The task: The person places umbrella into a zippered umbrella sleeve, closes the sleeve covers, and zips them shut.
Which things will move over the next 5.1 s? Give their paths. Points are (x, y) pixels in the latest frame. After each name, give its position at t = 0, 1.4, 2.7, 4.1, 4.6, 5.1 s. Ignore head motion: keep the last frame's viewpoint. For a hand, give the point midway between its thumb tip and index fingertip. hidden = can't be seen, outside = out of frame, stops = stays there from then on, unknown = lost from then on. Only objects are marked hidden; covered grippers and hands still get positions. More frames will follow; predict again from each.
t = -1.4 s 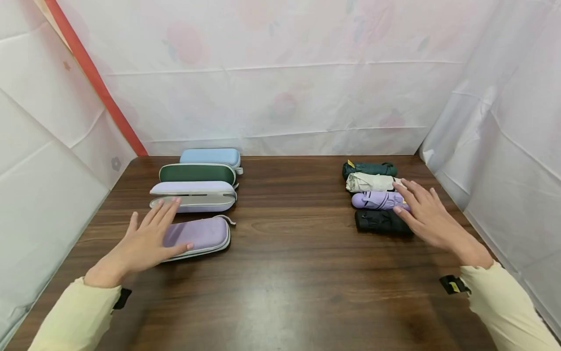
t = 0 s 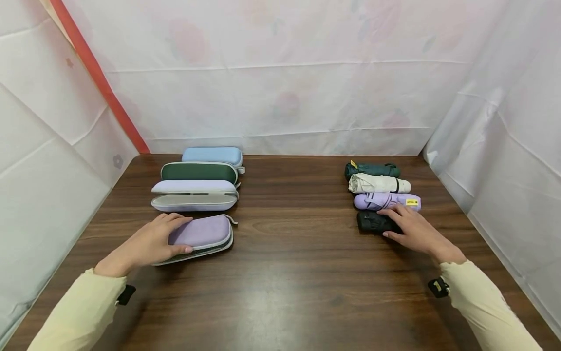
mauve rectangular zippered case: (195, 237) (272, 227) (288, 232) (291, 233) stops
black folded umbrella: (386, 222) (386, 222) (387, 222) (310, 246) (292, 242) (292, 241)
left hand: (183, 235) (265, 213) (284, 217) (287, 215) stops
right hand: (375, 224) (375, 224) (376, 221) (301, 246) (282, 241) (280, 240)

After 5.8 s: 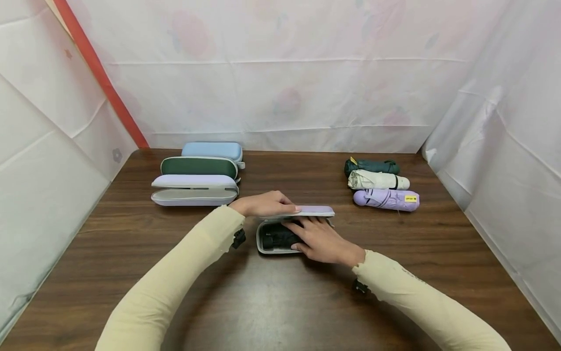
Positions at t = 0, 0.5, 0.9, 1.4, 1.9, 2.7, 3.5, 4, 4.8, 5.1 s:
mauve rectangular zippered case: (295, 229) (295, 230) (294, 231) (295, 233) (296, 234) (294, 235) (293, 235) (293, 235) (293, 235) (291, 240)
left hand: (292, 211) (291, 213) (291, 216) (291, 227) (292, 233) (266, 217) (255, 224) (253, 222) (244, 234) (248, 230)
right hand: (280, 236) (309, 222) (305, 217) (302, 229) (300, 236) (297, 239) (296, 239) (290, 240) (285, 238) (283, 239)

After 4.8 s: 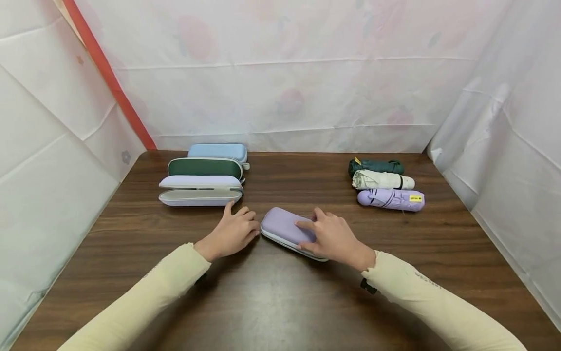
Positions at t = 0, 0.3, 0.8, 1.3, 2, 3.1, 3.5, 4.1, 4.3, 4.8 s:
mauve rectangular zippered case: (296, 234) (295, 239) (299, 241) (299, 242) (290, 245) (293, 236) stops
left hand: (249, 233) (252, 229) (255, 223) (262, 219) (267, 228) (245, 233) (244, 237) (255, 252) (253, 248) (260, 227)
right hand: (289, 237) (287, 238) (288, 233) (293, 238) (286, 241) (286, 234) (285, 232) (284, 232) (289, 233) (312, 237)

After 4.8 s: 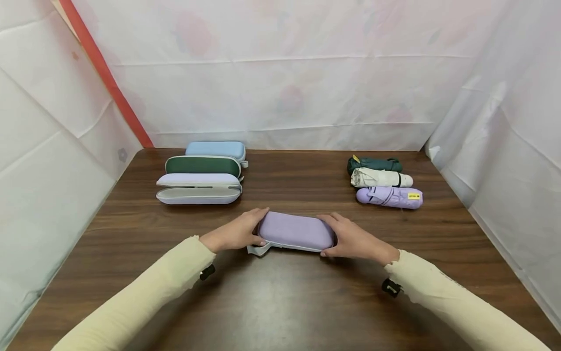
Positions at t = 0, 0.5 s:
right hand: (311, 236) (313, 220)

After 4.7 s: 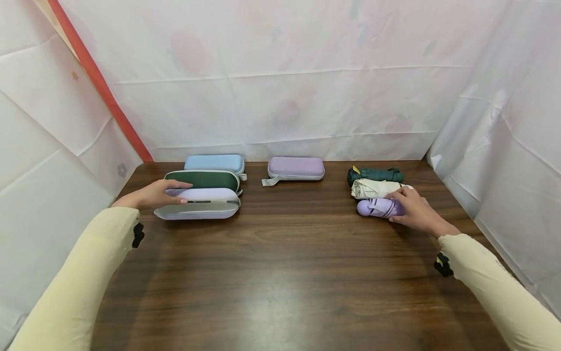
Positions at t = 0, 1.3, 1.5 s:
pale lavender oval zippered case: (197, 203) (210, 204) (225, 203)
left hand: (181, 195) (194, 191) (208, 189)

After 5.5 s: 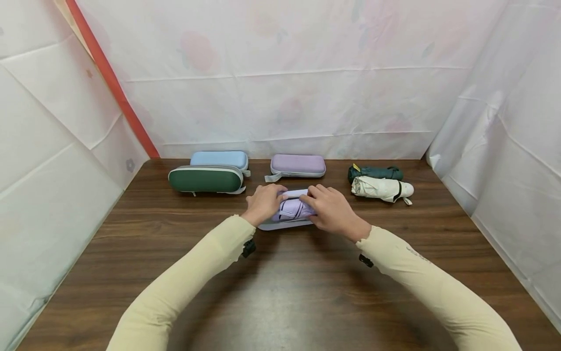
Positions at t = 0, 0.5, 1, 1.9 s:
lavender folded umbrella: (299, 209) (294, 217) (293, 221) (296, 217)
right hand: (296, 209) (287, 218) (285, 221) (321, 199)

